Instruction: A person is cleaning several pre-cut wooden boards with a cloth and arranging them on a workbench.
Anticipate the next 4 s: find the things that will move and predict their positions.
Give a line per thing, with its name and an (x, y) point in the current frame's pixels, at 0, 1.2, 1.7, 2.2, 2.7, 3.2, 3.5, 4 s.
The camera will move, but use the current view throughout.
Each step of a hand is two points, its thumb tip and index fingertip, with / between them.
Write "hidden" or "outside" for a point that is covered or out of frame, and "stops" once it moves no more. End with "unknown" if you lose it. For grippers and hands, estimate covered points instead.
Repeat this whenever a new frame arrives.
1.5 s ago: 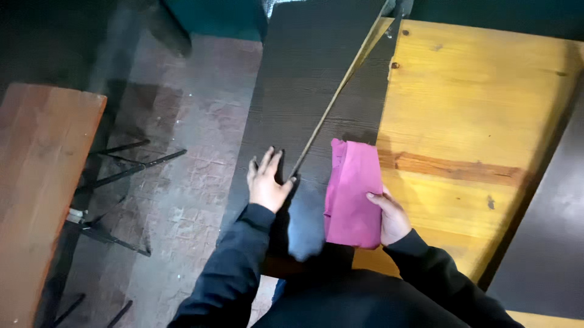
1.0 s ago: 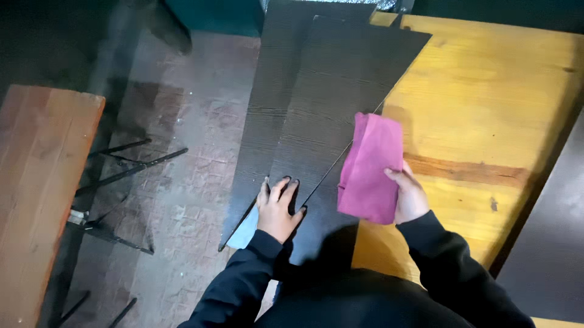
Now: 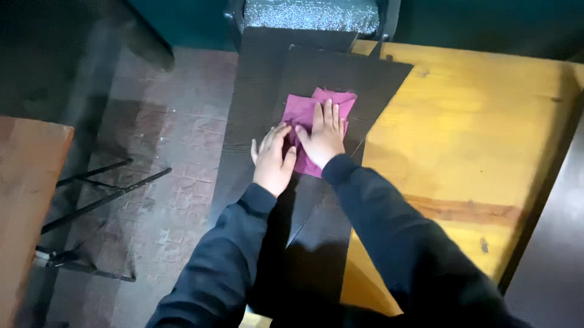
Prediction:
pink cloth: (317, 126) (360, 79) (370, 78) (362, 81) (337, 81) (316, 90) (314, 81) (314, 75)
left hand: (293, 150)/(290, 129) (318, 123)/(321, 89) (319, 121)/(319, 88) (317, 120)/(319, 91) (293, 103)/(298, 89) (286, 103)/(290, 92) (285, 106)/(280, 88) (290, 103)/(283, 87)
right hand: (301, 128)/(317, 100) (340, 87)/(364, 61) (349, 84)/(373, 59) (343, 89)/(363, 62) (319, 94)/(331, 64) (299, 104)/(304, 79) (293, 91)/(300, 59) (291, 76)/(294, 55)

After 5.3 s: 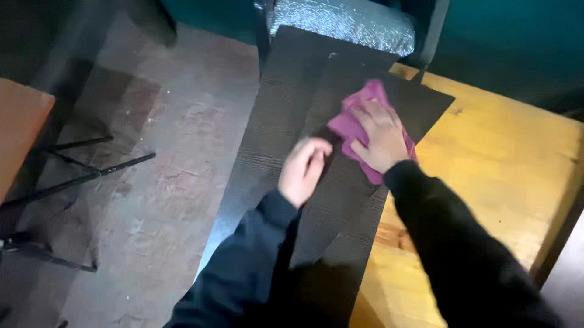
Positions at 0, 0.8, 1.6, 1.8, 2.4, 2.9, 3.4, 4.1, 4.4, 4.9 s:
pink cloth: (370, 129) (337, 155) (343, 142) (315, 166) (332, 182) (316, 204) (312, 210) (297, 227) (305, 233) (298, 240)
left hand: (319, 150)/(330, 147) (310, 191)/(315, 193) (313, 190)/(316, 192) (307, 189)/(310, 190) (276, 266)/(283, 264) (280, 266)/(287, 261) (288, 268)/(295, 252) (269, 306)/(280, 286) (262, 322)/(273, 297) outside/(256, 313)
right hand: (349, 142)/(350, 112) (321, 163)/(315, 139) (322, 150)/(325, 125) (300, 176)/(289, 155) (311, 197)/(298, 175) (301, 223)/(285, 197) (296, 228)/(280, 204) (289, 231)/(269, 220) (302, 237)/(284, 228) (295, 245)/(272, 234)

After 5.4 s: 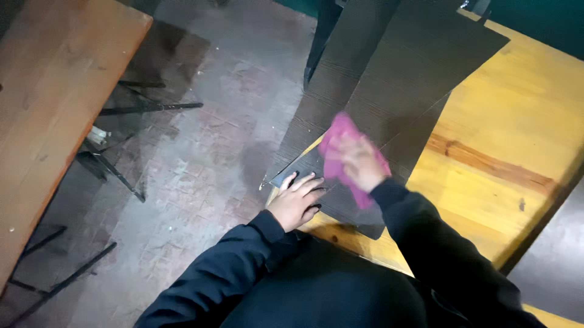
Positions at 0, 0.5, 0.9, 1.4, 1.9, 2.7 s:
pink cloth: (351, 159) (344, 180) (340, 179) (343, 193) (338, 200) (340, 204)
left hand: (316, 209)/(323, 192) (306, 209)/(310, 189) (306, 209)/(309, 190) (306, 208)/(304, 195) (291, 199)/(298, 195) (281, 186)/(290, 176)
right hand: (346, 162)/(332, 153) (343, 186)/(320, 181) (335, 182)/(317, 176) (339, 198)/(322, 197) (335, 209)/(322, 210) (344, 200)/(336, 188)

